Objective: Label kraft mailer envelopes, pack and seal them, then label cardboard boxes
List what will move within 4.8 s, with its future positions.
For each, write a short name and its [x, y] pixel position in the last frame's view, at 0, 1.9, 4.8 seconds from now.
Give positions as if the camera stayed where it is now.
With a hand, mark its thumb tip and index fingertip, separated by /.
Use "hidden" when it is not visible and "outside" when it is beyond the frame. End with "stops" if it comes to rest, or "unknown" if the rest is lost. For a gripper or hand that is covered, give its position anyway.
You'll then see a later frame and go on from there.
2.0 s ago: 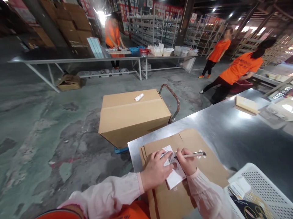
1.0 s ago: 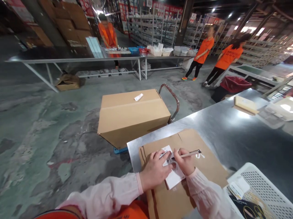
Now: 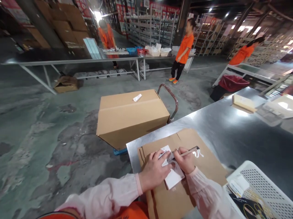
strip of shipping labels: [172, 169] [170, 175] outside
left hand: [170, 169]/[173, 165] [167, 171]/[166, 156] outside
right hand: [175, 148]/[181, 158] [257, 201]/[272, 218] outside

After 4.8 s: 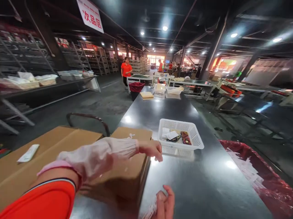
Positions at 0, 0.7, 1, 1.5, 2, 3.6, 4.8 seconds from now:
strip of shipping labels: [151, 212] outside outside outside [95, 204] outside hidden
white shipping label: hidden hidden hidden hidden [120, 160] [152, 215] [152, 215]
left hand: [162, 159]/[159, 159] outside [45, 217]/[51, 214] outside/[76, 217] [80, 209]/[92, 207] [87, 176]/[92, 175] unknown
right hand: [160, 192]/[160, 183] [63, 218]/[78, 201] outside outside [127, 144]/[135, 139] outside/[87, 215] [124, 145]/[131, 134]

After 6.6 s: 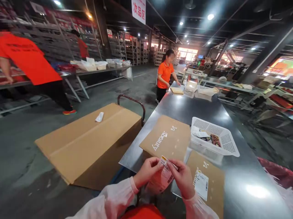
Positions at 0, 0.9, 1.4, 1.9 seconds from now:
strip of shipping labels: [160, 176] [143, 162] [153, 159] [164, 155]
flattened brown cardboard box: [167, 140] [167, 140] [169, 146] hidden
white shipping label: hidden [166, 141] [166, 148] hidden
left hand: [165, 163]/[163, 166] [142, 164]/[145, 168] unknown
right hand: [166, 164]/[166, 161] [156, 145]/[159, 137] [180, 156]/[185, 156] unknown

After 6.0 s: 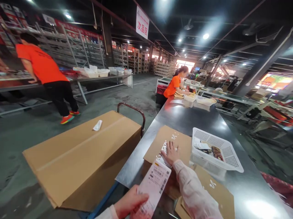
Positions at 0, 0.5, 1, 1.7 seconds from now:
strip of shipping labels: [152, 189] [158, 182] [163, 175] [161, 198]
flattened brown cardboard box: [169, 150] [186, 174] [214, 213] [214, 210]
white shipping label: [165, 158] [186, 184] outside [215, 217]

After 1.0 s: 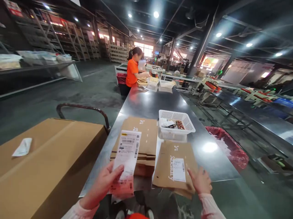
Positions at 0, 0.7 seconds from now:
strip of shipping labels: [126, 162] [128, 182]
white shipping label: [179, 170] [172, 170]
right hand: [187, 167]/[192, 165] [130, 160]/[131, 161]

